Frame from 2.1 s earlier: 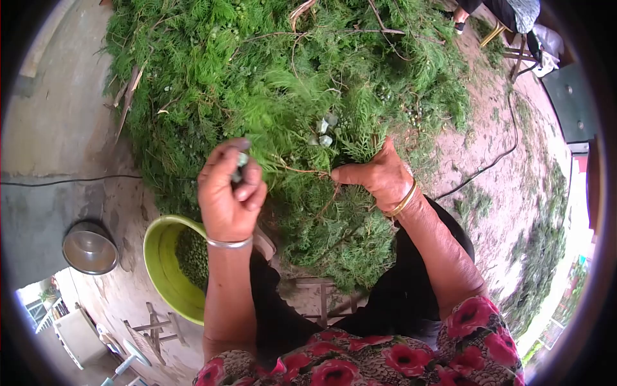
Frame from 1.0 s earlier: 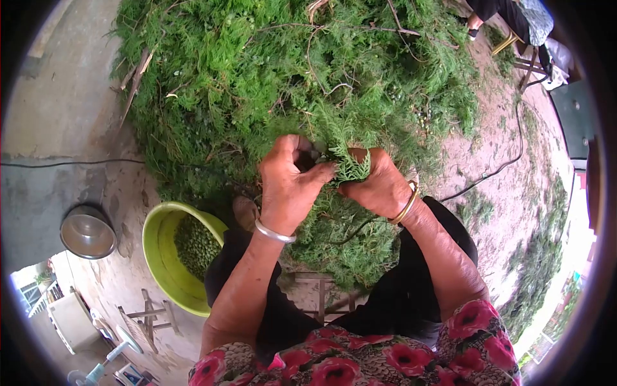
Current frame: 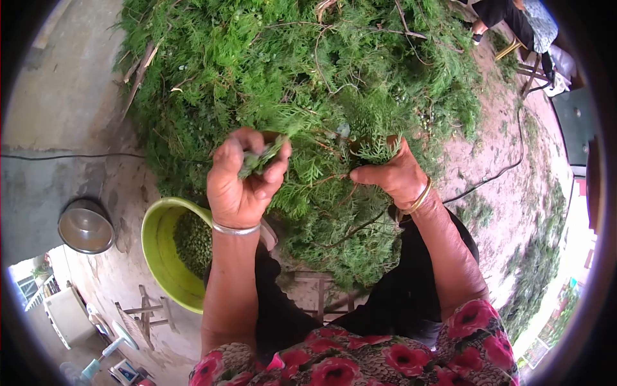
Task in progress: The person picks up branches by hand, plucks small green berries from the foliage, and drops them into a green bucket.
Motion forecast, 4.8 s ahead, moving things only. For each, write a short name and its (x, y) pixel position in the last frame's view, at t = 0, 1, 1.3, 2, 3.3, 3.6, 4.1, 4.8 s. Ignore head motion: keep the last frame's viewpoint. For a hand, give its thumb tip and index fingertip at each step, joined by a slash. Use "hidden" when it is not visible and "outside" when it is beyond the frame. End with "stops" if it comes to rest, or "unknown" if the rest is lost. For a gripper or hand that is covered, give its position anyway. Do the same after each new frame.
large leafy cypress branch: (339, 169) (348, 161) (358, 159) (349, 176) (334, 186) (324, 181) (328, 171) (388, 144)
handful of green berries: (251, 163) (305, 168) (285, 163) (228, 150) hidden hidden hidden hidden
left hand: (222, 141)/(257, 141) (310, 138)/(312, 134) (340, 152)/(333, 149) (208, 121)/(232, 120) (274, 164)/(297, 154) (262, 160)/(312, 154) (293, 189)/(285, 167) (195, 268)/(167, 253)
right hand: (353, 175)/(353, 150) (341, 172)/(345, 160) (347, 155)/(350, 148) (360, 184)/(364, 165) (357, 195)/(346, 156) (348, 192)/(336, 158) (346, 182)/(342, 157) (427, 117)/(415, 117)

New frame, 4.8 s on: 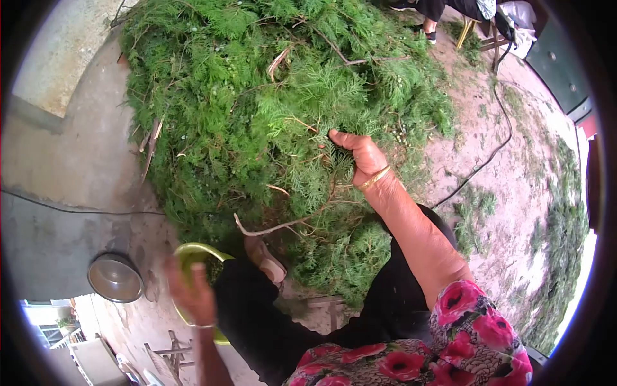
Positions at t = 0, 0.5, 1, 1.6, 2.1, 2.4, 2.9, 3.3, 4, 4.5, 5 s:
large leafy cypress branch: (310, 159) (294, 178) hidden hidden hidden hidden hidden hidden hidden hidden hidden
small cypress sprig with berry clusters: hidden hidden (315, 186) (315, 186) (315, 186) (315, 186) (317, 184) (304, 192) (242, 342) (334, 349) (286, 359)
left hand: (195, 268)/(176, 257) (259, 236)/(263, 226) (184, 381)/(173, 368) (255, 192)/(251, 173) (332, 159)/(327, 145) (298, 220)/(291, 213) (323, 195)/(317, 179) (303, 198)/(299, 192) (201, 329)/(232, 325) (272, 383)/(272, 372) (301, 372)/(306, 366)
right hand: (334, 130)/(327, 133) (361, 105)/(335, 120) (353, 119)/(343, 134) (365, 136)/(360, 140) (363, 148)/(362, 151) (390, 133)/(383, 141) (371, 147)/(365, 160) (353, 161)/(347, 164) (290, 336)/(291, 327) (341, 330)/(330, 336) (310, 363)/(316, 361)

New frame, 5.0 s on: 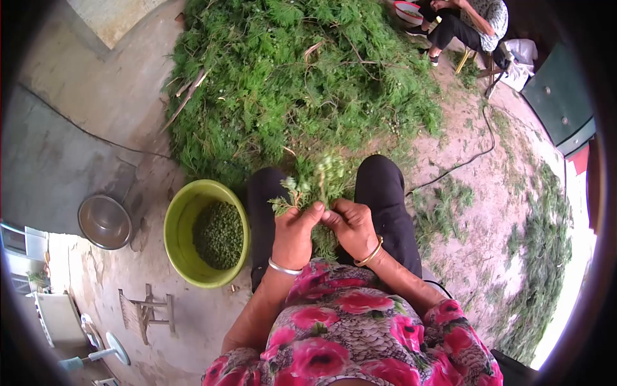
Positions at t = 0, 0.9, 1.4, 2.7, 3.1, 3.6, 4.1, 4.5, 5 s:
small cypress sprig with berry clusters: (314, 183) (272, 221) (265, 226) (287, 229) (291, 228) (280, 225) stops
left hand: (322, 206)/(323, 213) (266, 252)/(261, 232) (263, 240)/(256, 243) (283, 236)/(284, 234) (287, 237)/(288, 236) (276, 237)/(278, 228) (282, 238)/(284, 231) stops
right hand: (325, 213)/(329, 216) (296, 216)/(297, 215) (290, 220)/(290, 213) (305, 217)/(306, 212) (310, 211)/(310, 209) (320, 205)/(317, 207) (307, 210)/(309, 214) (312, 215)/(306, 215) (323, 198)/(319, 197)

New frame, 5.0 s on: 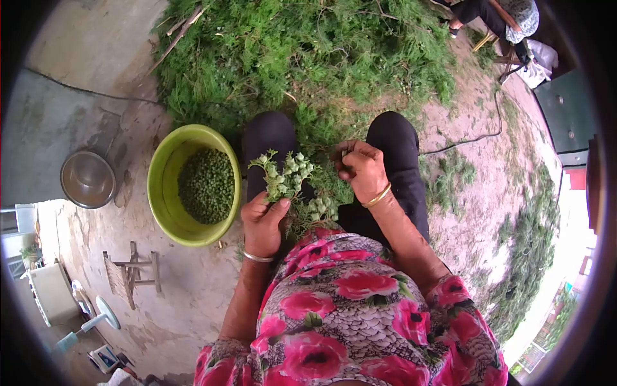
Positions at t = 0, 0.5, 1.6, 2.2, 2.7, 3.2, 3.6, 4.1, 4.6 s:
left hand: (288, 201)/(289, 191) (292, 202)/(294, 195) (294, 202)/(293, 200) (292, 203)/(292, 201) (288, 206)/(290, 200) (290, 207)/(292, 203) stops
right hand: (341, 154)/(336, 152) (321, 163)/(319, 170) (309, 184)/(316, 179) (315, 181)/(314, 180) (342, 154)/(335, 161) (312, 175)/(315, 173) (344, 148)/(344, 157) (312, 172)/(315, 171) (330, 161)/(331, 167)

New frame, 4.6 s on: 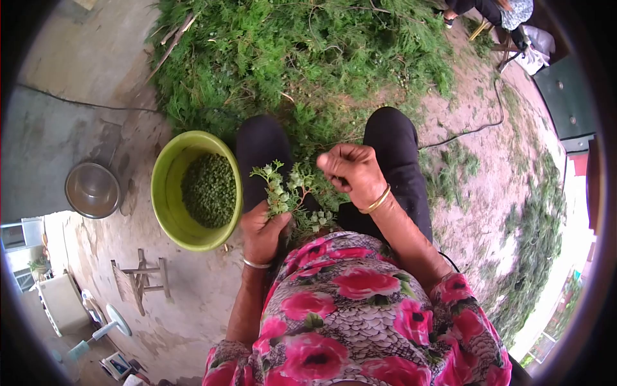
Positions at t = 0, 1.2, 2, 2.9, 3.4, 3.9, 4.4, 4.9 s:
handful of green berries: hidden (335, 173) hidden hidden (347, 167) (351, 156) (355, 144) (358, 133)
right hand: (322, 162)/(324, 167) (325, 156)/(320, 162) (325, 141)/(325, 151) (313, 176)/(311, 175) (342, 151)/(335, 154) (301, 187)/(301, 182) (303, 169)/(311, 170) (358, 108)/(346, 112)

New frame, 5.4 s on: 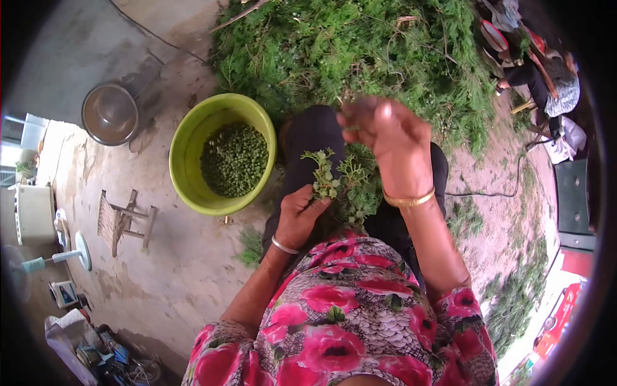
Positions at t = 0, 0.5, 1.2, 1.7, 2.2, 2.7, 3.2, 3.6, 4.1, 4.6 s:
small cypress sprig with berry clusters: (337, 181) (353, 185) (358, 191) (360, 196) (356, 191) (362, 195) (361, 191) (353, 190) (359, 187) (351, 186)
left hand: (326, 200)/(325, 199) (338, 207)/(338, 201) (345, 206)/(343, 197) (341, 206)/(342, 200) (343, 204)/(343, 199) (350, 208)/(348, 204) (343, 202)/(342, 198) stops
right hand: (380, 108)/(359, 104) (360, 202)/(363, 190) (367, 191)/(367, 187) (397, 173)/(392, 171) (357, 211)/(367, 192) (376, 200)/(377, 192) (433, 177)/(411, 172) (381, 204)/(378, 198) (366, 213)/(365, 213) (360, 199)/(363, 186)

